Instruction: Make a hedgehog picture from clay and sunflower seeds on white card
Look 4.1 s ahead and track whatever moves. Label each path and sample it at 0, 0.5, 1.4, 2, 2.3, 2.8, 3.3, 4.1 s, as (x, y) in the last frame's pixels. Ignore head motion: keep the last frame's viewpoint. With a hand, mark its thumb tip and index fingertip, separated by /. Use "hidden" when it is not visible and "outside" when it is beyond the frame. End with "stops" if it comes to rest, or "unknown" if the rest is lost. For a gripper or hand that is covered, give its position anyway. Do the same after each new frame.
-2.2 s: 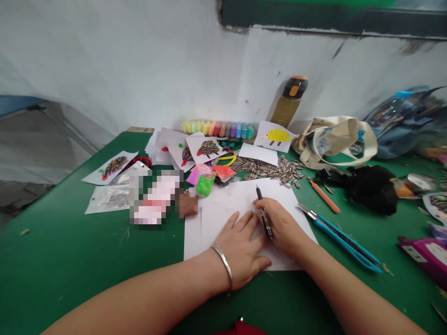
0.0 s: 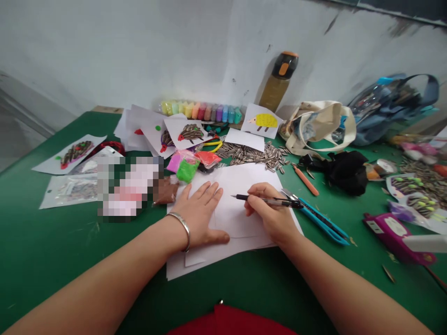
black pen: (264, 200) (271, 194) (264, 205) (261, 205) (261, 205) (257, 207) stops
left hand: (229, 239)/(223, 192) (226, 218)/(218, 183) (233, 234)/(225, 196) stops
right hand: (249, 196)/(250, 195) (249, 190)/(249, 194) (243, 206)/(242, 208) (241, 206)/(239, 209) (241, 206)/(239, 209) (238, 210)/(235, 210) (237, 212)/(233, 212) (237, 211)/(233, 213)

